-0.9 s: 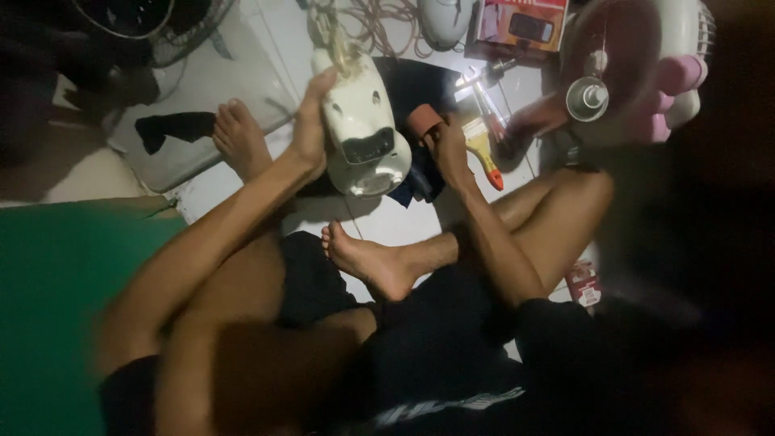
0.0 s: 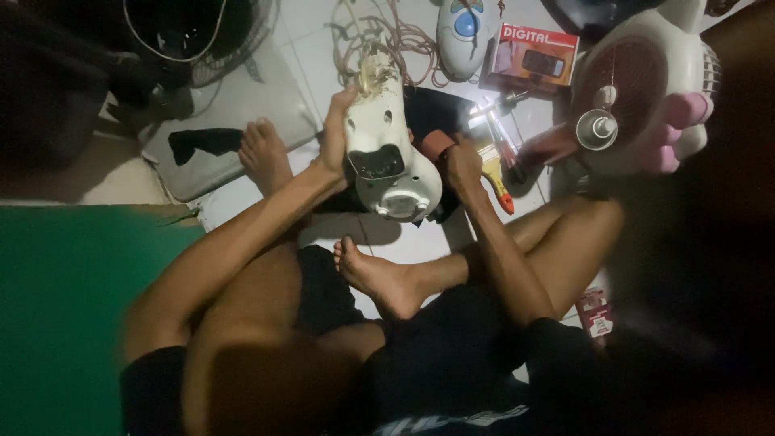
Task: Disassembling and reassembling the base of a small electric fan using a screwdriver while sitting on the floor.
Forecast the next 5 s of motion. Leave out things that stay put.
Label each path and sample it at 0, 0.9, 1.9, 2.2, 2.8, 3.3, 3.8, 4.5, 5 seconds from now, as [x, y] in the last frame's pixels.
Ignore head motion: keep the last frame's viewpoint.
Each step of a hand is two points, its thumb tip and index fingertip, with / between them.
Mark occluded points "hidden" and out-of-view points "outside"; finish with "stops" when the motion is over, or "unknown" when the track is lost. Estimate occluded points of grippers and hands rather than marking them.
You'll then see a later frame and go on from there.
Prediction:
white plastic fan base: [385, 148] [390, 147] [390, 152] [390, 157] [396, 166] [401, 173] [401, 174] [404, 175] [399, 168]
small red cup: [437, 145] [433, 141] [433, 129] stops
left hand: [354, 80]/[395, 97] [353, 82]/[388, 96] [355, 80]/[383, 98] [359, 83]/[380, 103] [382, 102]/[406, 117] [407, 105]/[415, 130] [403, 104]/[413, 130] [381, 105]/[407, 123] [376, 98]/[405, 114]
right hand: [441, 155]/[449, 151] [431, 154]/[438, 151] [442, 149]/[445, 140] [445, 145]/[443, 137] [425, 148]/[428, 139] [423, 152]/[429, 144] [432, 145]/[433, 138] [457, 160]/[436, 104] [447, 196]/[455, 182]

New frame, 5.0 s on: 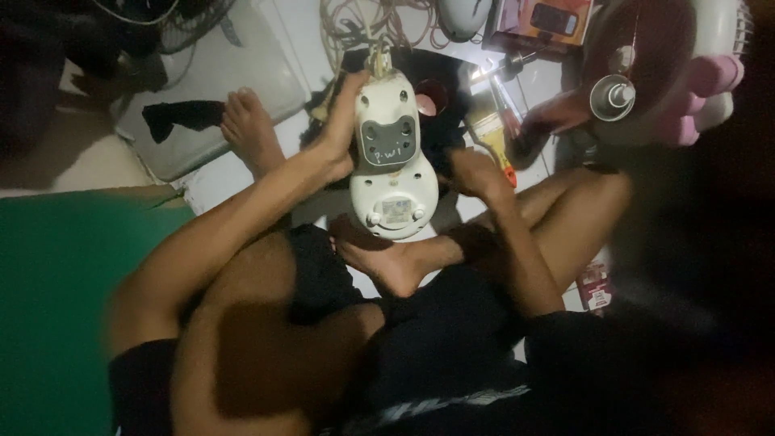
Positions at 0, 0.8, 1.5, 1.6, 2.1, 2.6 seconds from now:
white plastic fan base: [391, 153] [370, 136] [366, 130] [365, 131] [369, 128] [360, 120]
long screwdriver with dark blue handle: hidden [455, 145] [474, 186] [474, 189] [457, 192] [450, 178]
left hand: [361, 75]/[396, 90] [333, 68]/[369, 75] [326, 74]/[357, 79] [326, 74]/[358, 78] [330, 76]/[357, 75] [315, 65]/[345, 66]
right hand: [444, 174]/[452, 158] [475, 160]/[477, 132] [511, 232]/[514, 202] [507, 230]/[510, 203] [495, 251]/[497, 205] [463, 235]/[501, 195]

